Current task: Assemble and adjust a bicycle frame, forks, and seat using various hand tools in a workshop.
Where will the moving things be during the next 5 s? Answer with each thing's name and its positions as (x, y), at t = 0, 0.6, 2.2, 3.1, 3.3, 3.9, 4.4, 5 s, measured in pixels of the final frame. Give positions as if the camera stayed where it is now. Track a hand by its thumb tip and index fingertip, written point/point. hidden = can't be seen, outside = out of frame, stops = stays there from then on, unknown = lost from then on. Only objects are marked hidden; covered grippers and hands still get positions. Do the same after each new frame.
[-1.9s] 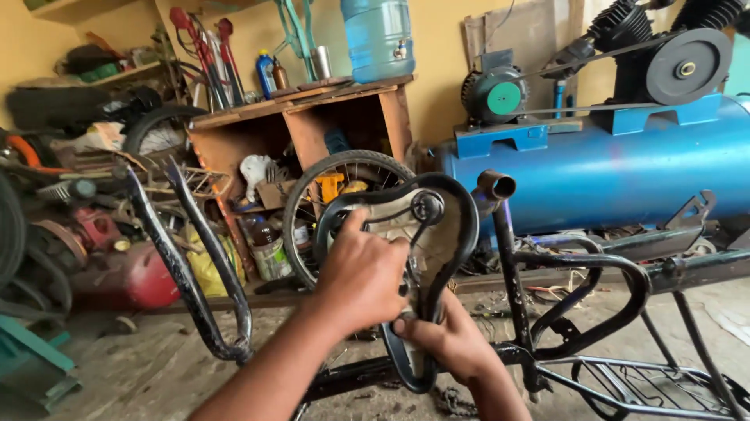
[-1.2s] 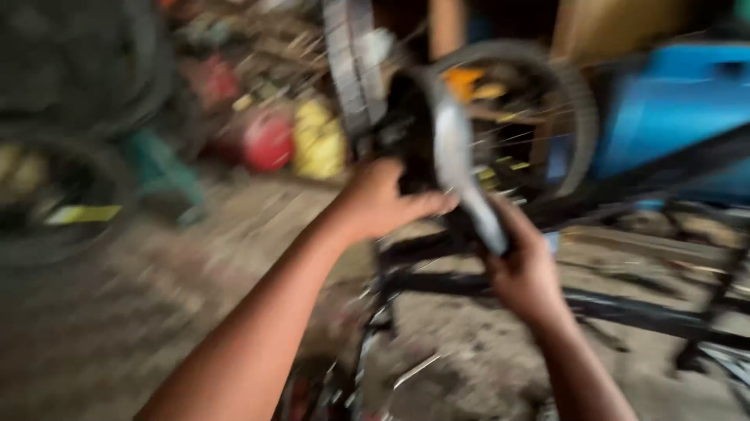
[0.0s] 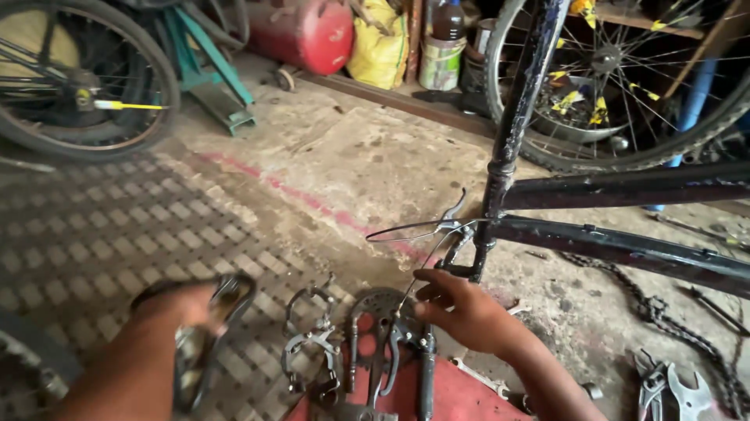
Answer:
black bicycle frame with fork and rear rack: (686, 185) outside outside outside outside outside outside outside
left hand: (220, 338)/(221, 303) (433, 200)/(408, 184) (484, 27)/(424, 9) (430, 49)/(420, 45) (421, 49)/(410, 47) (401, 50)/(409, 65) (398, 62)/(402, 77) (389, 75)/(403, 72)
right hand: (420, 311)/(416, 275) (597, 208)/(597, 180) outside outside outside outside outside outside

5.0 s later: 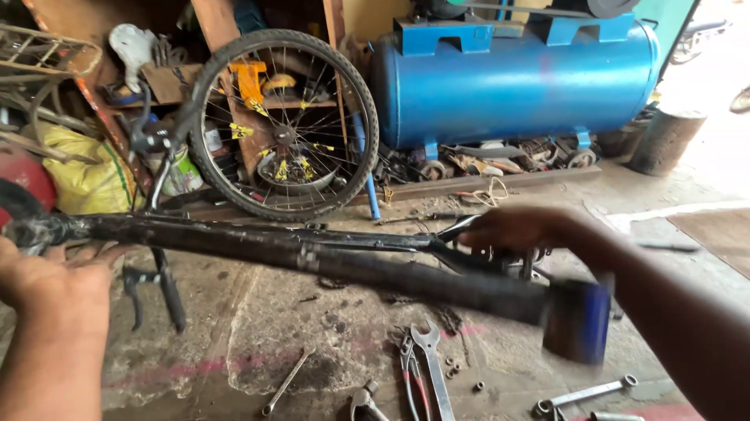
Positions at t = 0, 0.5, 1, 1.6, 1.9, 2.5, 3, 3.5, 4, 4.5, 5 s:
black bicycle frame with fork and rear rack: (340, 264) (282, 297) (282, 295) (300, 297) (297, 278) (349, 267) (357, 268) (359, 266) (353, 263) (373, 258) (365, 255)
left hand: outside/(35, 218) outside/(26, 189) outside/(33, 157) outside/(34, 184) outside/(67, 189) (159, 244)/(206, 203) (198, 250)/(203, 272) (237, 290)/(204, 235) (240, 256)/(222, 265) (260, 249)/(252, 253) (260, 260)/(249, 271)
right hand: (470, 247)/(460, 240) (431, 302)/(449, 315) (432, 286)/(446, 297) (452, 195)/(462, 202) (479, 207)/(476, 206) (513, 214)/(514, 212) (520, 224)/(521, 221) (527, 210)/(523, 216) (512, 213)/(509, 215) (539, 209)/(536, 216) (379, 185)/(384, 138)

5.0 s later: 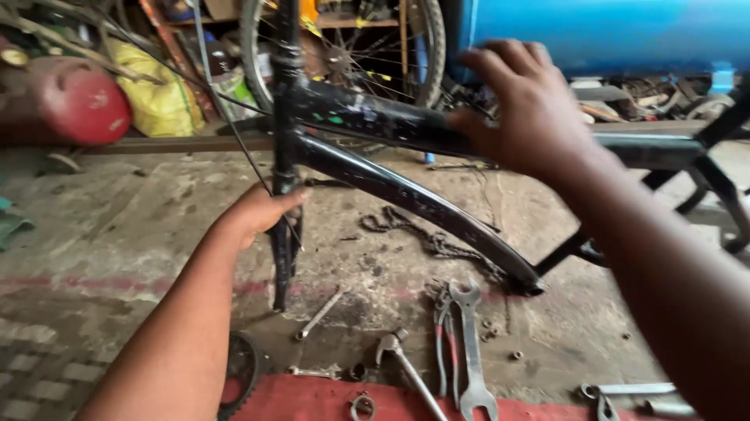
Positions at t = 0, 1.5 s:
left hand: (308, 195)/(298, 205) (337, 331)/(333, 328)
right hand: (449, 117)/(464, 51) (406, 162)/(430, 143)

